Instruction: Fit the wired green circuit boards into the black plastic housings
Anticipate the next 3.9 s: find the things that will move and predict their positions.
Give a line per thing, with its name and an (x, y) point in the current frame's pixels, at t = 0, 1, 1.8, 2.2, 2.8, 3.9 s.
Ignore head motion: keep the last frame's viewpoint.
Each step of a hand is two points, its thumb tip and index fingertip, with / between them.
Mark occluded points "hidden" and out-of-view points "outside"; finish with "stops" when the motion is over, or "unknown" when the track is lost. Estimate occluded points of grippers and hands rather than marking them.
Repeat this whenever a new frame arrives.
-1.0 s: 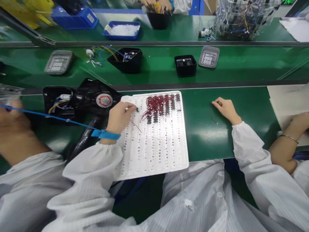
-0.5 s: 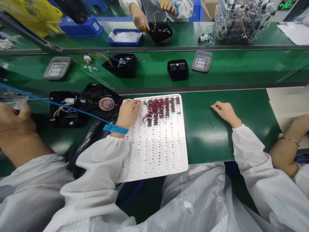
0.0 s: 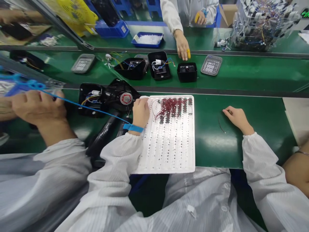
thin loose red wire: (221, 126) (221, 126) hidden hidden (219, 95) (206, 96)
left hand: (146, 104)/(151, 100) (150, 106)/(152, 104) (151, 106)/(154, 104) (176, 112)/(184, 111) (212, 115)/(215, 114) (220, 101)/(208, 104)
right hand: (223, 110)/(225, 113) (224, 110)/(221, 108) (230, 89)/(230, 95) (235, 88)/(231, 94) (224, 96)/(221, 98) (206, 103)/(200, 98)

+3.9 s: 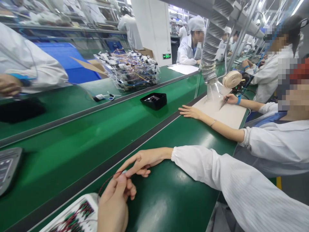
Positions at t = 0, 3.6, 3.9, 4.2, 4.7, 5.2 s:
thin loose red wire: (105, 182) (156, 173) (154, 176) (148, 180) (142, 186) (142, 188)
right hand: (126, 176)/(108, 181) (129, 177)/(122, 179) (128, 176)/(122, 177) (127, 180)/(122, 180) (129, 180)/(123, 182) (130, 187)/(123, 182)

